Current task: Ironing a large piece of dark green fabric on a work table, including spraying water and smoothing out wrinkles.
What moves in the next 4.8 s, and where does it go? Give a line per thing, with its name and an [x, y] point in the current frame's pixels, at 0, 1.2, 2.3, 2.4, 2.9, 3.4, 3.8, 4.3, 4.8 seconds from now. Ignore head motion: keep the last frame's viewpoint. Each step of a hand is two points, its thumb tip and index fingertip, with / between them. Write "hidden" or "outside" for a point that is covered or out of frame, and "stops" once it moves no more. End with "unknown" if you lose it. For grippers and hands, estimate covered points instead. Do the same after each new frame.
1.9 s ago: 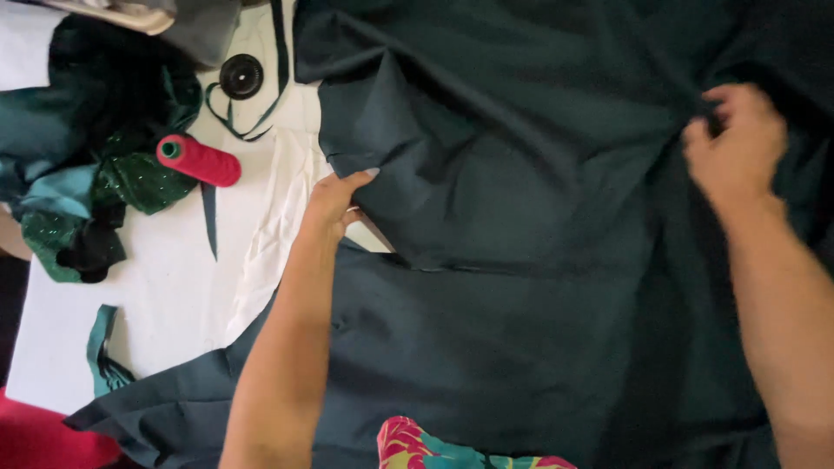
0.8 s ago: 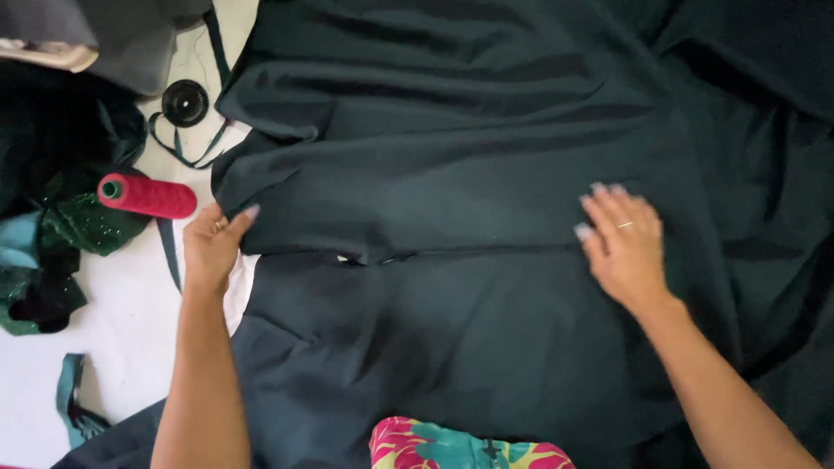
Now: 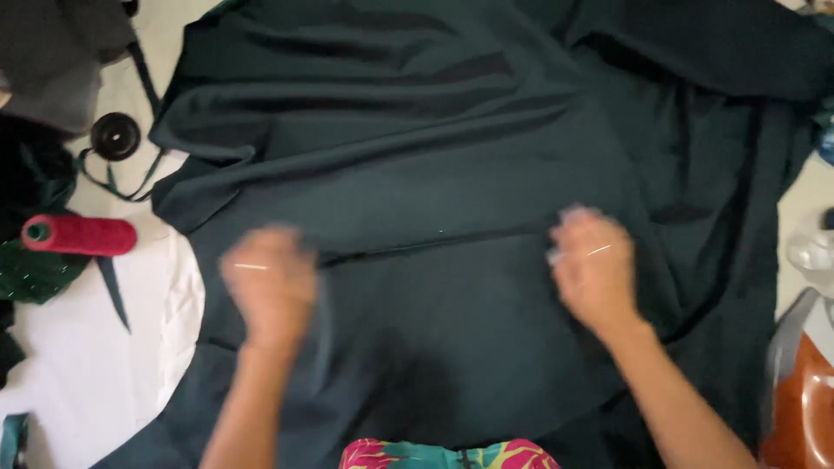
clear spray bottle: [813, 254] outside [544, 360] [504, 367] [479, 379] [488, 367] [422, 373] [455, 372] [453, 362]
left hand: [291, 260]/[284, 235] [575, 282]/[570, 191] [368, 336]/[310, 290] [362, 335]/[303, 288] [349, 329]/[296, 284] [315, 313]/[271, 276] [310, 311]/[267, 265] [307, 305]/[284, 271] [311, 295]/[307, 258]
right hand: [570, 249]/[572, 225] outside [535, 314]/[538, 296] [491, 322]/[495, 300] [464, 330]/[474, 316] [466, 324]/[472, 304] [393, 335]/[401, 309] [429, 333]/[437, 311] [422, 341]/[433, 316]

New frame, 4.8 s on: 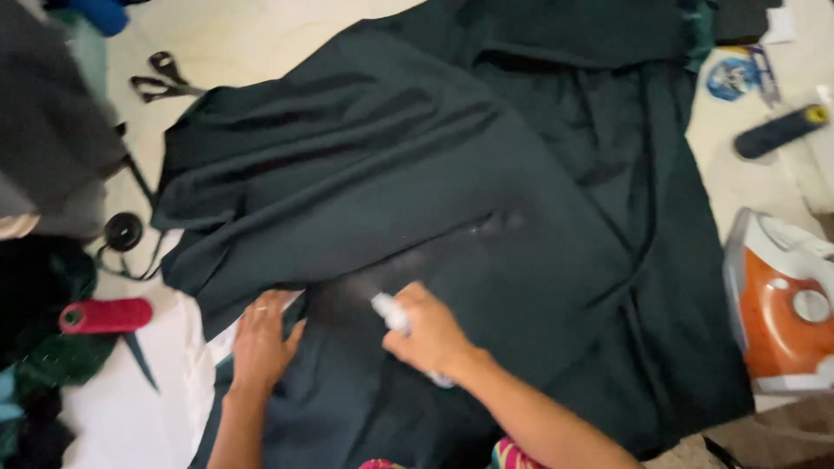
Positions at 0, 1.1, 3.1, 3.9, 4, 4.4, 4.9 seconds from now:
clear spray bottle: [417, 344] hidden [746, 181] stops
orange and white iron: [784, 305] [784, 305] hidden [420, 337] [432, 324] [440, 296] [446, 262]
left hand: [300, 325]/[289, 293] [304, 393]/[293, 364] outside/[530, 413] [388, 444]/[373, 406] [346, 382]/[348, 353] [414, 200]/[390, 166] [398, 188]/[373, 159]
right hand: [395, 336]/[402, 314] [665, 353]/[658, 335] unknown

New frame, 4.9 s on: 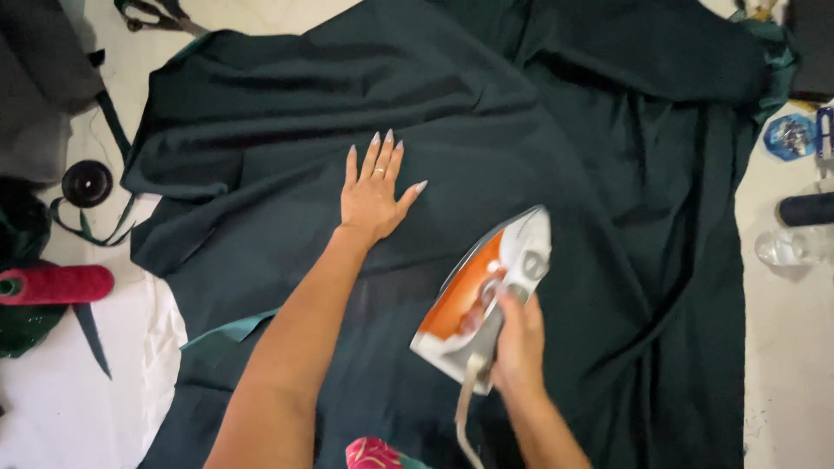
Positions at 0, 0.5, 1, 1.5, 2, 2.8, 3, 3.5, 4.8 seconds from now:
large dark green fabric garment: [463, 221] [463, 221] [463, 221] [463, 221] [463, 221] [463, 221] [463, 221] [416, 214] [395, 244]
orange and white iron: [485, 297] [494, 249] [514, 291] [508, 276] [501, 303] [446, 306] [437, 331] [399, 334] [325, 346]
left hand: [425, 184]/[401, 145] [423, 183]/[400, 143] [423, 182]/[400, 143] [418, 191]/[404, 146] [350, 329]/[332, 289] [284, 294]/[273, 299] [280, 293]/[267, 293] [240, 200]/[235, 194] [221, 180]/[219, 171]
right hand: [500, 273]/[500, 276] [501, 226]/[500, 234] [527, 261]/[529, 267] [517, 252]/[514, 263] [504, 272]/[503, 285] [445, 277]/[444, 287] [432, 304]/[432, 313] [399, 313]/[404, 323] [316, 335]/[324, 342]

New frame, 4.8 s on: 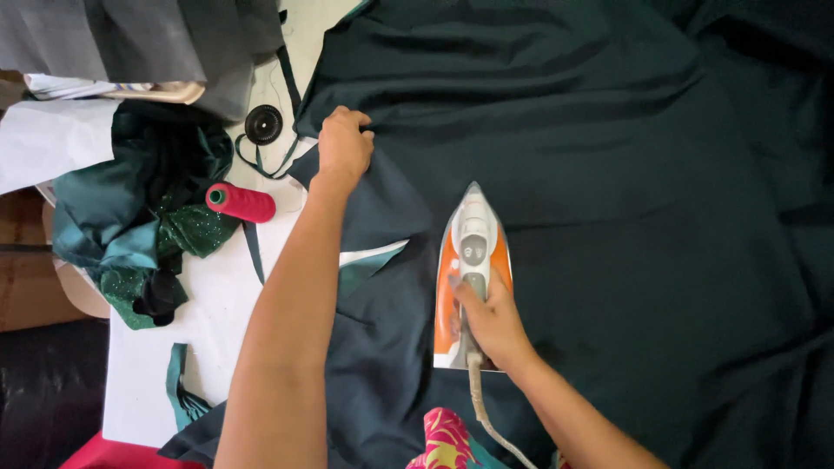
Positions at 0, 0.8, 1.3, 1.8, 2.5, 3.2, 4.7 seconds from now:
large dark green fabric garment: [521, 208] [607, 206] [607, 206] [607, 206] [572, 196] [524, 197] [524, 197]
orange and white iron: [472, 280] [503, 260] [618, 251] [672, 259] [585, 296] [580, 272] [601, 239]
left hand: [367, 131]/[366, 123] [439, 246]/[435, 214] [484, 276]/[455, 226] [489, 261]/[461, 214] [605, 122]/[602, 106] [491, 330]/[478, 291] [465, 309]/[426, 275]
right hand: [452, 275]/[457, 282] [471, 256]/[486, 266] [617, 241]/[620, 248] [675, 245]/[670, 243] [574, 305]/[574, 318] [579, 274]/[582, 272] [611, 253]/[638, 225]

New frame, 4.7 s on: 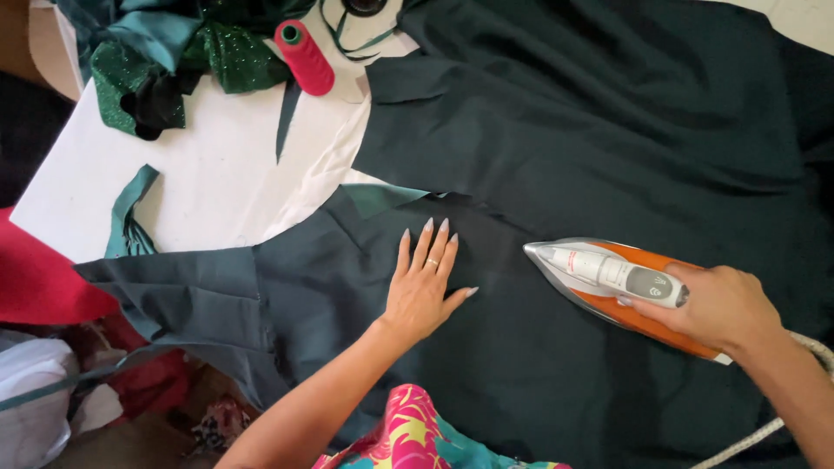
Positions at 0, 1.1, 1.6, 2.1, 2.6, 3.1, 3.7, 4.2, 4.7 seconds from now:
orange and white iron: [628, 289] [609, 284] [661, 314] [660, 315] [660, 314] [658, 315] [659, 314] [655, 308] [647, 301]
left hand: [476, 286]/[456, 235] [449, 202]/[465, 189] [448, 206]/[460, 202] [465, 209]/[475, 205] [462, 213]/[472, 210] [456, 202]/[462, 207] [466, 204]/[474, 209] [475, 207]/[468, 208] [477, 209]/[465, 220]
right hand: [634, 306]/[667, 294] [606, 296]/[642, 287] [665, 324]/[708, 309] [662, 326]/[704, 309] [665, 331]/[704, 308] [664, 323]/[703, 313] [664, 326]/[704, 310] [663, 319]/[698, 303] [651, 312]/[689, 289]

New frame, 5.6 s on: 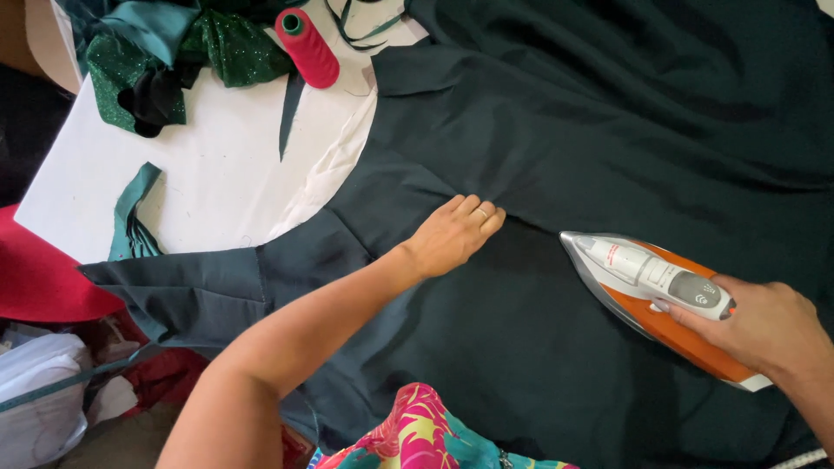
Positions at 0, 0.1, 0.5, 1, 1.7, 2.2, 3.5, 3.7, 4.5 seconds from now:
orange and white iron: [661, 300] [660, 300] [659, 300] [659, 301] [660, 301] [654, 298] [594, 277] [595, 272] [648, 304]
left hand: [486, 223]/[498, 214] [483, 222]/[499, 212] [485, 222]/[501, 216] [487, 236]/[495, 223] [478, 240]/[494, 226] [487, 235]/[501, 216] [484, 238]/[499, 222] [482, 237]/[499, 221] [498, 244]/[502, 219]
right hand: [664, 310]/[710, 292] [664, 310]/[709, 290] [664, 311]/[708, 290] [664, 311]/[707, 290] [665, 310]/[709, 289] [661, 307]/[699, 288] [600, 291]/[644, 292] [599, 289]/[644, 276] [650, 319]/[697, 302]

